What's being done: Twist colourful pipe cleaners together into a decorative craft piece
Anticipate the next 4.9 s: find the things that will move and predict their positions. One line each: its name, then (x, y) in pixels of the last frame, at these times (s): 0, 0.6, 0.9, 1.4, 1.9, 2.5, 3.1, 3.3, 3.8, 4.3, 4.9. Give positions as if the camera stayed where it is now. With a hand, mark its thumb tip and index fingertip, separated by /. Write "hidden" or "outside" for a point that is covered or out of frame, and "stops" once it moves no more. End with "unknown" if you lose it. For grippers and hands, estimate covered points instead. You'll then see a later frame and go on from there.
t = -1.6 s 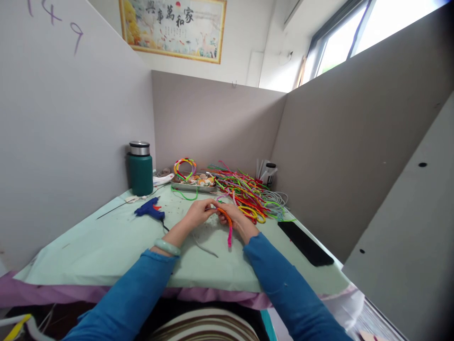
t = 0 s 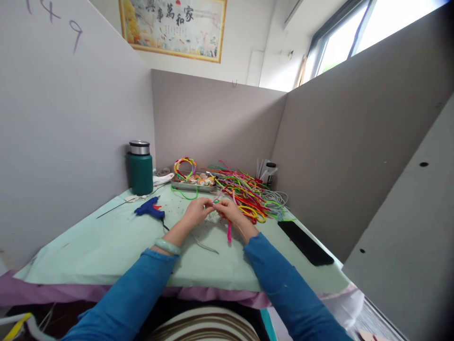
right hand: (213, 206)/(217, 210) (215, 203)/(219, 207) (214, 205)/(218, 209) (214, 202)/(213, 207) (213, 206)/(212, 206) (217, 202)/(217, 204) (216, 203)/(215, 205) (215, 202)/(213, 203) (214, 202)/(215, 207) (214, 202)/(216, 202) (222, 201)/(218, 195)

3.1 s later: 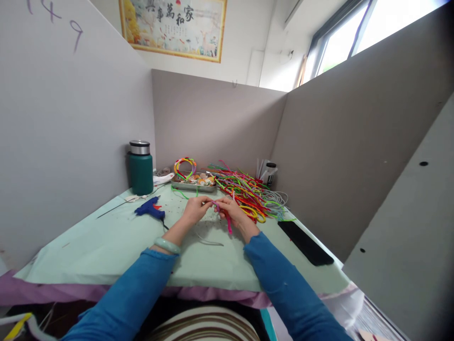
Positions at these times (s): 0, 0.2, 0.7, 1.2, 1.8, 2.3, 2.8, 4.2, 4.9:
right hand: (216, 203)/(215, 205) (215, 201)/(213, 203) (214, 202)/(215, 207) (214, 201)/(216, 202) (222, 201)/(218, 195) (219, 200)/(219, 202) (220, 198)/(224, 202) (208, 208)/(208, 208) (212, 208)/(209, 210)

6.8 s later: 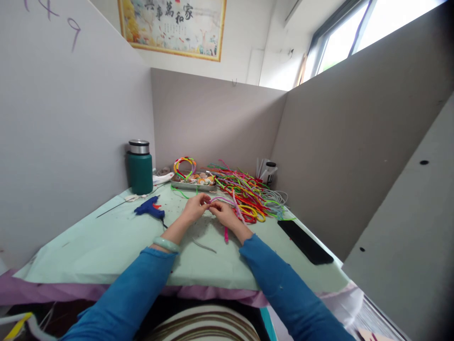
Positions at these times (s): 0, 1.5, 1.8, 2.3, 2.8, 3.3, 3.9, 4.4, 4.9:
left hand: (209, 205)/(210, 200) (212, 207)/(212, 207) (212, 207)/(211, 207) (211, 208)/(213, 210) (210, 208)/(211, 208) stops

